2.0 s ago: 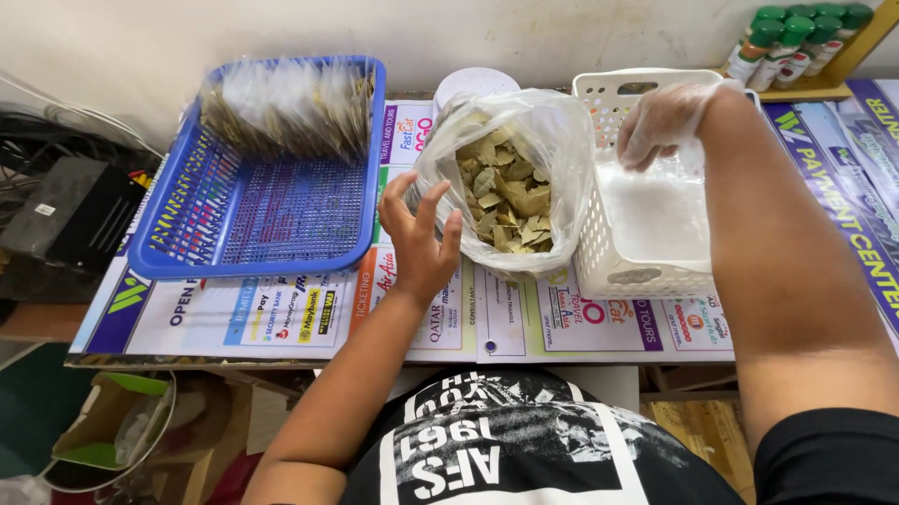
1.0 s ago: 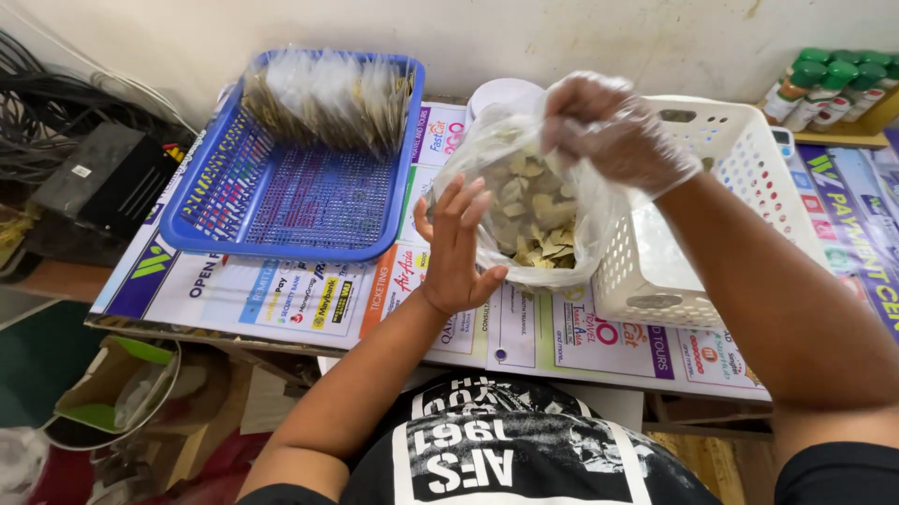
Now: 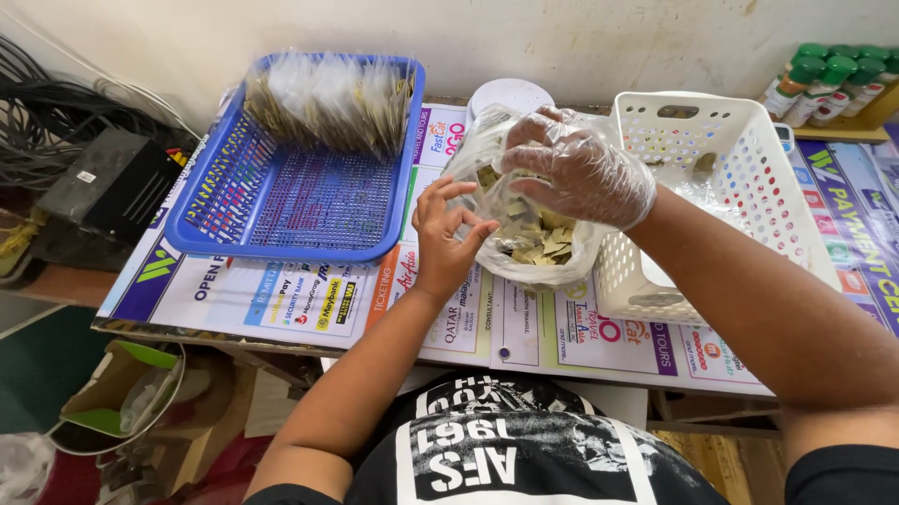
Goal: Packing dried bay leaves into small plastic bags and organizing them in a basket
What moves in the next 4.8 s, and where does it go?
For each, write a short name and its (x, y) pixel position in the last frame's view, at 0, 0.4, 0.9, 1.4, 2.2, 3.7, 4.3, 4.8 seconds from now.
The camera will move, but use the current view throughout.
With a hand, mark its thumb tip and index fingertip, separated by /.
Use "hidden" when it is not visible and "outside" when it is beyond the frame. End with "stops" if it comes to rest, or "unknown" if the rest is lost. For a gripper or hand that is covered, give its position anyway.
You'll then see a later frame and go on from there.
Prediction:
small clear plastic bag: (503, 205) (501, 205) (507, 191) (483, 196) (492, 204) (499, 230) (478, 210) (475, 207)
left hand: (501, 222)/(480, 230) (502, 224)/(481, 232) (491, 217)/(487, 221) (499, 227)/(448, 181) (513, 236)/(461, 179) (517, 268)/(483, 199) (502, 240)/(451, 181) (500, 238)/(448, 180)
right hand: (506, 182)/(494, 163) (505, 184)/(492, 174) (529, 150)/(524, 152) (529, 164)/(520, 182) (522, 176)/(497, 159) (520, 184)/(519, 174) (548, 165)/(532, 128) (485, 187)/(498, 185)

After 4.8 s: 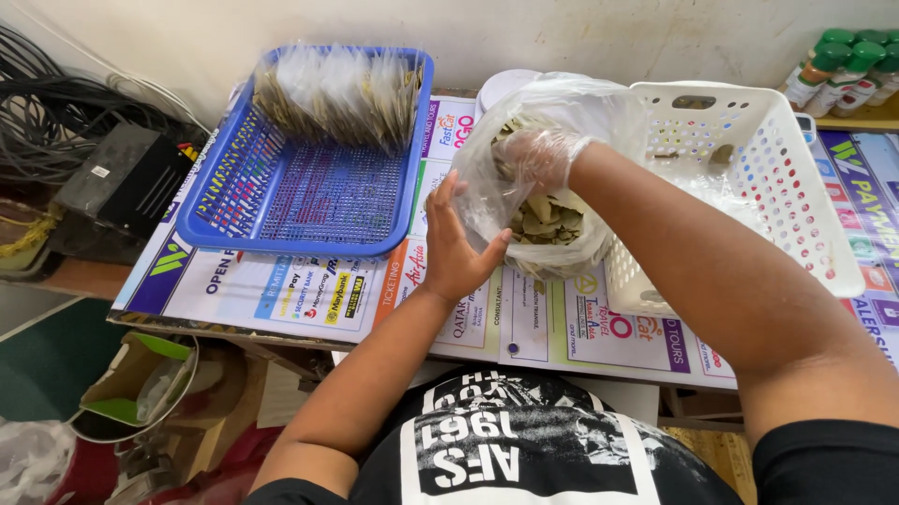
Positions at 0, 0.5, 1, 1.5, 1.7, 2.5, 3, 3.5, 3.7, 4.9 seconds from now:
small clear plastic bag: (482, 201) (486, 202) (485, 204) (485, 200) (484, 199) (485, 201) (485, 198) (486, 203) (485, 201) (490, 157)
handful of dried bay leaves: hidden (560, 124) (550, 92) (538, 82) (510, 133) (506, 150) (515, 148) (494, 186) (484, 209) (485, 165)
left hand: (508, 233)/(454, 174) (516, 238)/(459, 174) (514, 236)/(462, 174) (514, 235)/(461, 172) (514, 234)/(460, 171) (514, 236)/(458, 171) (510, 233)/(458, 170) (512, 234)/(461, 173) (507, 231)/(455, 171) (469, 179)/(477, 163)
right hand: (493, 181)/(506, 179) (557, 144)/(546, 137) (567, 87)/(544, 65) (550, 80)/(535, 55) (528, 131)/(509, 115) (521, 150)/(511, 136) (528, 154)/(519, 139) (510, 181)/(510, 167) (508, 165)/(500, 160) (529, 121)/(521, 115)

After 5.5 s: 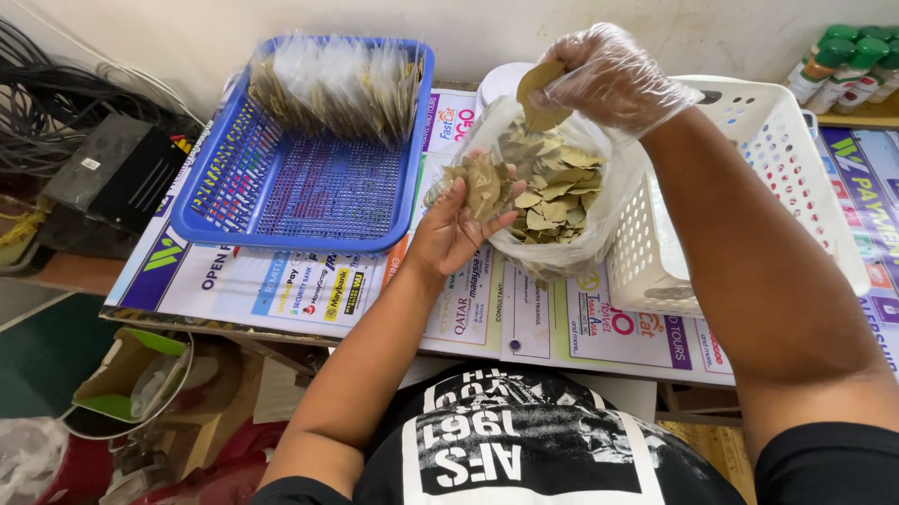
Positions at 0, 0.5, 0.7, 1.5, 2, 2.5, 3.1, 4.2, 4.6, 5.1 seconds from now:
large dried bay leaf: (542, 95) (520, 120) (512, 142) (510, 128) (484, 153) hidden hidden hidden hidden hidden
left hand: (462, 181)/(485, 155) (465, 184)/(480, 153) (466, 183)/(482, 152) (469, 188)/(493, 164) (474, 192)/(500, 172) (483, 196)/(507, 175) (483, 197)/(509, 177) (478, 195)/(499, 170) (472, 189)/(493, 165) (476, 194)/(493, 164)
right hand: (535, 100)/(537, 86) (521, 129)/(534, 126) (512, 144)/(530, 137) (502, 135)/(501, 124) (485, 146)/(478, 148) (489, 158)/(486, 154) (503, 152)/(497, 143) (496, 133)/(496, 130) (563, 199)/(567, 172) (575, 144)/(552, 138)

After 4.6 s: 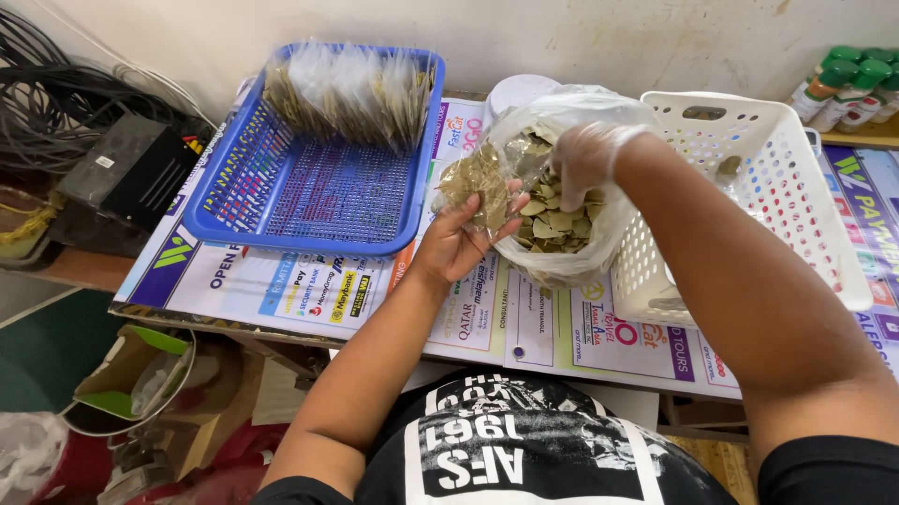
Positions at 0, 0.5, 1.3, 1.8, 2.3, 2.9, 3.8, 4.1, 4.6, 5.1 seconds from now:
small dried bay leaf: hidden (559, 145) (522, 153) hidden hidden hidden hidden hidden hidden hidden
small dried bay leaf: hidden hidden hidden hidden (546, 114) (535, 147) hidden hidden hidden hidden
left hand: (477, 195)/(498, 172) (481, 200)/(498, 172) (477, 199)/(493, 168) (472, 191)/(477, 161) (478, 200)/(489, 166) (484, 202)/(497, 168) (477, 196)/(480, 169) (467, 186)/(468, 158) (466, 186)/(476, 160) (468, 192)/(484, 164)
right hand: (566, 207)/(570, 181) (579, 153)/(557, 147) (528, 111)/(539, 120) (568, 235)/(549, 199) (547, 116)/(547, 119) (545, 133)/(522, 116) (513, 181)/(527, 167) (561, 178)/(567, 169) (523, 202)/(516, 189) (562, 139)/(549, 126)

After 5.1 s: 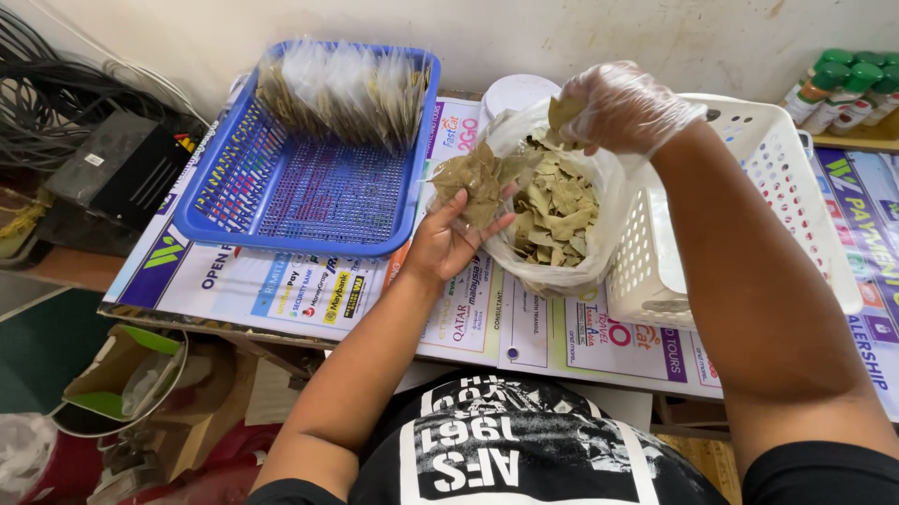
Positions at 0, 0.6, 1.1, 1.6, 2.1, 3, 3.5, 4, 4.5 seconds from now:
small clear plastic bag: (478, 178) (494, 185) (490, 181) (491, 177) (484, 190) (521, 185) (420, 136) (313, 113) (350, 105)
handful of dried bay leaves: (473, 181) (490, 188) (486, 185) (486, 183) (480, 192) (522, 193) (422, 139) (314, 121) (350, 109)
pinch of dried bay leaves: (565, 118) (531, 135) (533, 124) (511, 149) hidden hidden hidden hidden hidden
left hand: (466, 191)/(482, 163) (486, 208)/(502, 179) (481, 206)/(497, 174) (480, 205)/(494, 173) (490, 207)/(501, 176) (515, 210)/(505, 167) (410, 140)/(408, 91) (304, 99)/(302, 93) (329, 89)/(337, 76)
right hand: (561, 139)/(548, 125) (531, 159)/(527, 140) (531, 143)/(524, 124) (537, 139)/(526, 136) (501, 157)/(487, 161) (534, 150)/(503, 113) (522, 123)/(506, 90) (522, 136)/(508, 114) (519, 148)/(508, 127)

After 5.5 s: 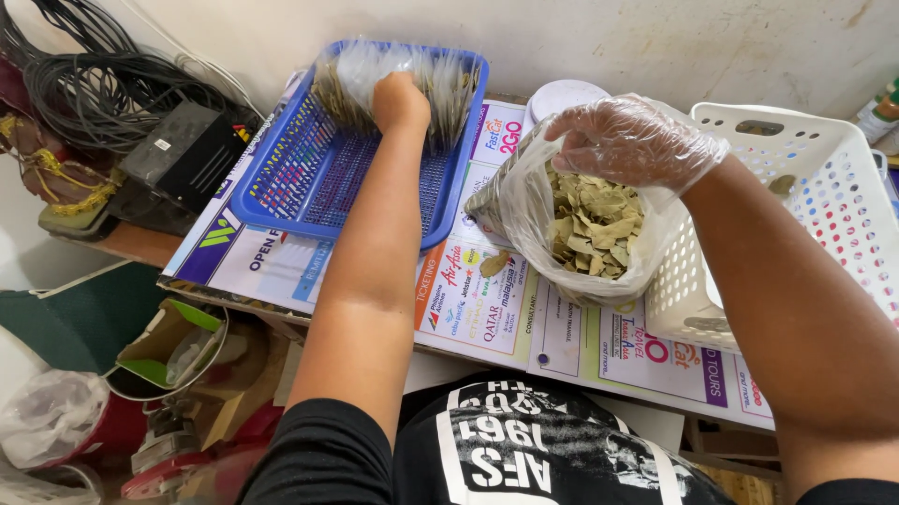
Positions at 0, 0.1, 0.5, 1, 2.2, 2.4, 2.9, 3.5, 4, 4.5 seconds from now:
left hand: (396, 104)/(408, 90) (406, 97)/(403, 67) (416, 111)/(426, 69) (418, 82)/(405, 63) (413, 135)/(382, 101) (410, 146)/(384, 104) (400, 131)/(365, 107) (421, 134)/(367, 93) (404, 102)/(345, 89) (489, 61)/(464, 9)
right hand: (557, 164)/(550, 143) (557, 165)/(550, 143) (559, 168)/(551, 149) (563, 167)/(555, 148) (563, 180)/(557, 160) (563, 178)/(556, 158) (564, 181)/(557, 159) (679, 75)/(677, 85) (713, 197)/(711, 209) (718, 202)/(725, 199)

